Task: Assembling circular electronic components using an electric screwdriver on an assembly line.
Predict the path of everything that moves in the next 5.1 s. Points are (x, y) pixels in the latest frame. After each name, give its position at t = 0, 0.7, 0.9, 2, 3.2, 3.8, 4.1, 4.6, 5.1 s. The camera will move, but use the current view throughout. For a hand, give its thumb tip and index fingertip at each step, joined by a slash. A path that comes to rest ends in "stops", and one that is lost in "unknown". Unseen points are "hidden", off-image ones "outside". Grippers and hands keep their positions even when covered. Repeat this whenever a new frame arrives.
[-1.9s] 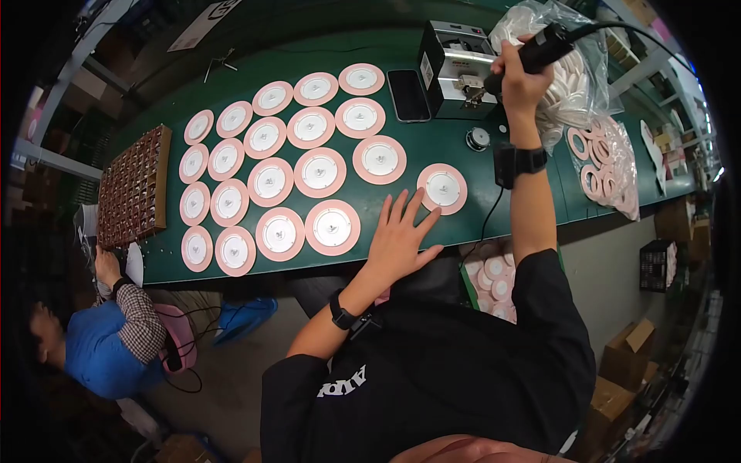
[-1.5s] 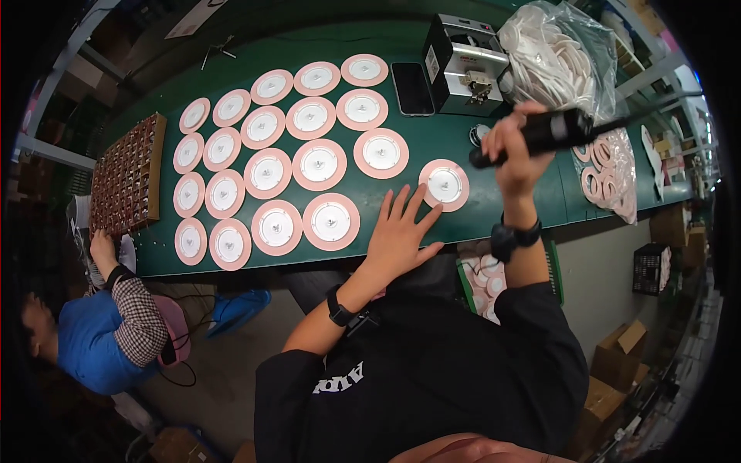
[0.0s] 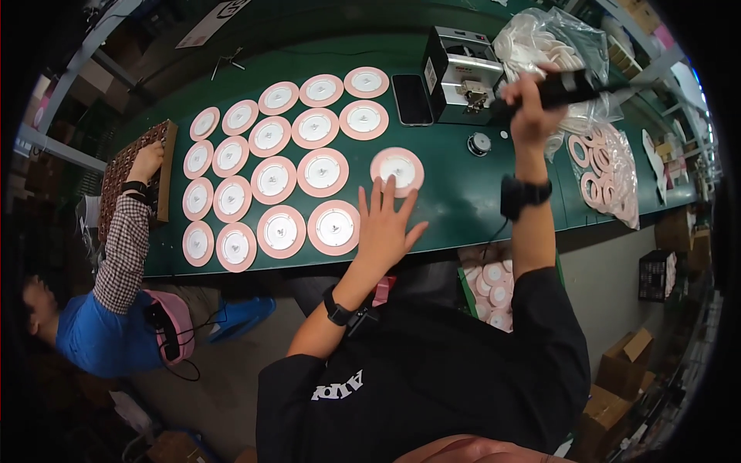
black electric screwdriver: (551, 93) (530, 62) (532, 99) (529, 110) (499, 130) (525, 62) (489, 119) (498, 126) (518, 148)
pink and white disc: (397, 172) (423, 183) (426, 181) (433, 178) hidden hidden (435, 177) stops
left hand: (421, 224)/(412, 191) (435, 243)/(431, 208) (437, 243)/(433, 208) (441, 235)/(439, 202) unknown
right hand: (522, 76)/(539, 63) (504, 49)/(513, 46) (505, 87)/(512, 75) (498, 97)/(511, 81) (467, 128)/(477, 119) (499, 55)/(506, 50) (459, 116)/(467, 101) (471, 122)/(478, 103) (500, 141)/(500, 120)

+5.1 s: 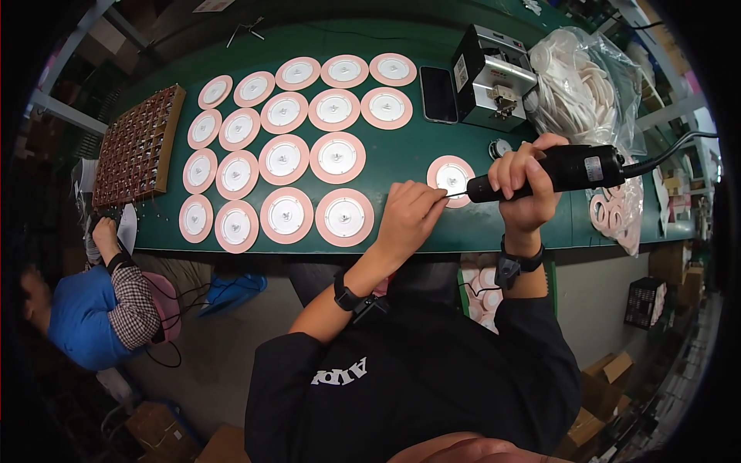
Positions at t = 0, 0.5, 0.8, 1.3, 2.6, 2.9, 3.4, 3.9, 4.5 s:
black electric screwdriver: (550, 172) (548, 179) (540, 180) (503, 155) (564, 79) (531, 127) (507, 126) (617, 153) (570, 70)
pink and white disc: (450, 181) (450, 181) (450, 181) (453, 183) (455, 182) (469, 191) (490, 205) (509, 220) (541, 249)
pink and white disc: (344, 216) (344, 216) (344, 216) (344, 216) (344, 216) (344, 216) (344, 216) (344, 216) (430, 203)
left hand: (445, 202)/(444, 193) (444, 202)/(440, 198) (443, 208)/(438, 194) (446, 227)/(436, 195) (447, 229)/(441, 195) unknown
right hand: (534, 162)/(537, 141) (528, 170)/(531, 148) (514, 168)/(520, 147) (469, 152)/(482, 137) (539, 68)/(547, 64) (505, 119)/(516, 106) (473, 122)/(485, 116) (616, 121)/(630, 96) (546, 56)/(558, 53)

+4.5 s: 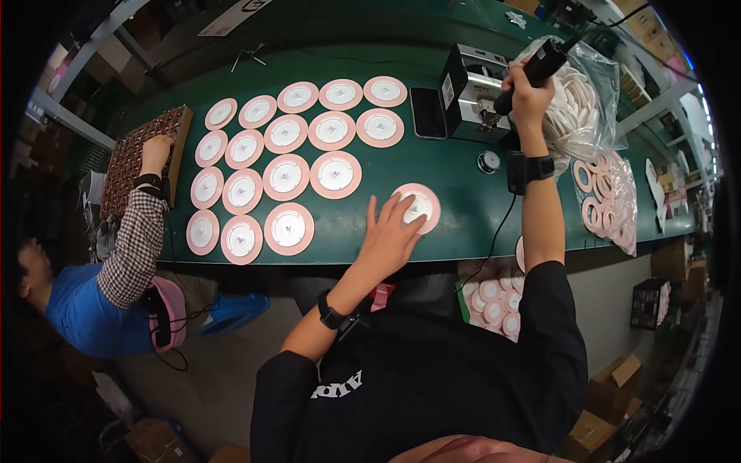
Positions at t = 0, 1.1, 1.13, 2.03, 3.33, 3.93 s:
black electric screwdriver: (535, 72) (509, 183) (522, 191) (568, 147) (495, 185) (533, 96)
left hand: (417, 238)/(422, 219) (436, 228)/(439, 210) (433, 227)/(437, 209) (418, 228)/(424, 210) (436, 229)/(440, 207) (408, 222)/(419, 210)
right hand: (512, 62)/(522, 58) (487, 179)/(500, 167) (500, 181)/(513, 169) (550, 132)/(565, 120) (466, 177)/(479, 167) (508, 93)/(516, 87)

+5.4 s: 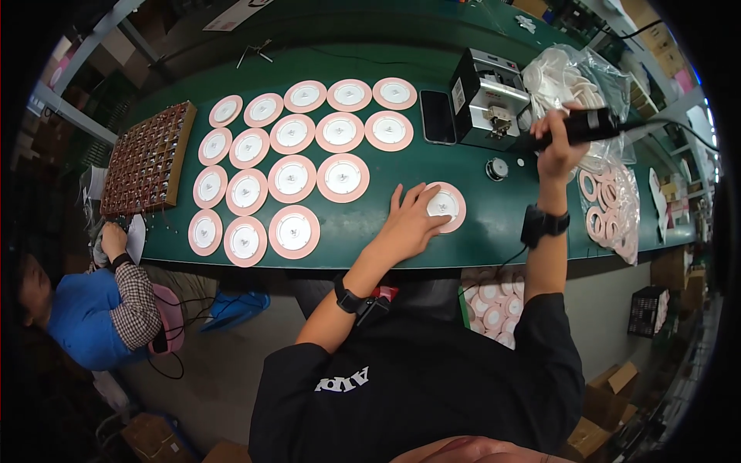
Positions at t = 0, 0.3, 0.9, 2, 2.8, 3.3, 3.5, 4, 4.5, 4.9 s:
black electric screwdriver: (570, 130) (555, 90) (523, 180) (539, 189) (569, 227) (563, 94) (559, 104) (514, 203) (516, 199) (563, 98)
pink and white disc: (343, 178) (343, 178) (343, 178) (343, 178) (359, 183) (435, 205) (442, 204) (443, 204) (444, 204) (433, 204)
left hand: (438, 232)/(446, 217) (444, 236)/(451, 218) (439, 230)/(449, 216) (439, 229)/(443, 203) (386, 214)/(373, 188) (439, 233)/(443, 216) (436, 233)/(442, 219) (439, 234)/(444, 219) (449, 232)/(453, 216) (421, 224)/(428, 212)
right hand: (549, 112)/(560, 100) (537, 77)/(545, 74) (499, 171)/(511, 153) (518, 176)/(531, 159) (561, 214)/(578, 189) (545, 79)/(556, 73) (538, 95)/(547, 89) (485, 195)/(498, 178) (487, 191)/(499, 179) (544, 83)/(553, 76)

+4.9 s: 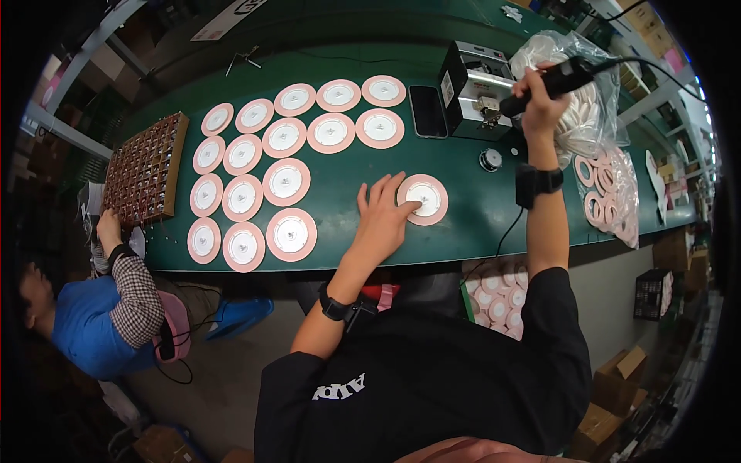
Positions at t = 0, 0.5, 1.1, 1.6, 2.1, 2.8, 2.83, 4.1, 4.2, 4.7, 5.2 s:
black electric screwdriver: (549, 86) (556, 90) (516, 188) (492, 192) (556, 145) (554, 89) (550, 85) (489, 187) (491, 187) (501, 190) (497, 189)
left hand: (412, 219)/(418, 207) (430, 227)/(433, 209) (428, 226)/(434, 210) (430, 228)/(436, 209) (421, 221)/(428, 208) (435, 229)/(440, 212) stops
right hand: (529, 71)/(537, 64) (530, 73)/(539, 74) (490, 177)/(499, 161) (459, 188)/(472, 178) (531, 127)/(539, 118) (525, 76)/(534, 76) (524, 72)/(533, 71) (453, 189)/(466, 175) (454, 188)/(467, 174) (462, 188)/(475, 170) (461, 189)/(474, 172)

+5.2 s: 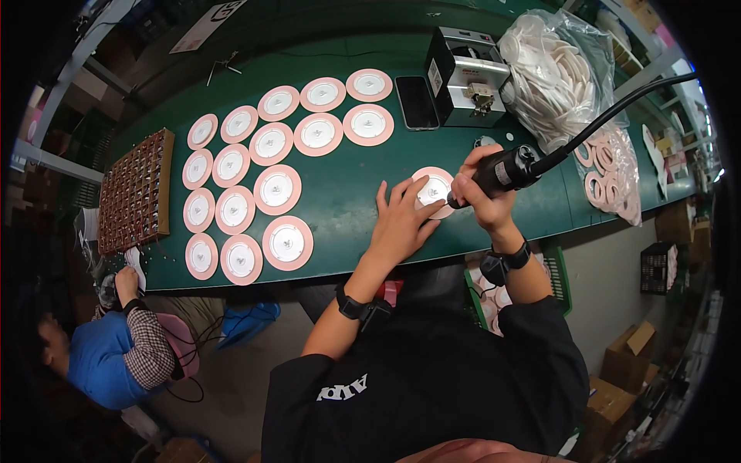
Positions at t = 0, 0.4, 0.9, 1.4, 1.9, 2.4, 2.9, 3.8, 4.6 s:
black electric screwdriver: (498, 175) (499, 177) (497, 182) (531, 148) (538, 82) (508, 183) (491, 180) (544, 226) (543, 90)
pink and white disc: (277, 190) (277, 190) (277, 190) (277, 190) (277, 190) (277, 190) (277, 190) (312, 181) (412, 193)
pink and white disc: (287, 243) (287, 243) (287, 243) (287, 243) (287, 243) (287, 243) (287, 243) (307, 238) (357, 208)
left hand: (436, 224)/(441, 204) (434, 223)/(440, 203) (434, 224)/(439, 205) (434, 217)/(438, 200) (435, 226)/(440, 207) (437, 226)/(440, 207) (436, 223)/(438, 201) (351, 226)/(327, 203) (407, 224)/(406, 201)
right hand: (460, 178)/(471, 159) (461, 179)/(472, 161) (457, 182)/(469, 171) (500, 136)/(509, 122) (510, 73)/(514, 67) (477, 180)/(484, 161) (460, 177)/(472, 166) (527, 222)/(535, 203) (512, 83)/(518, 70)

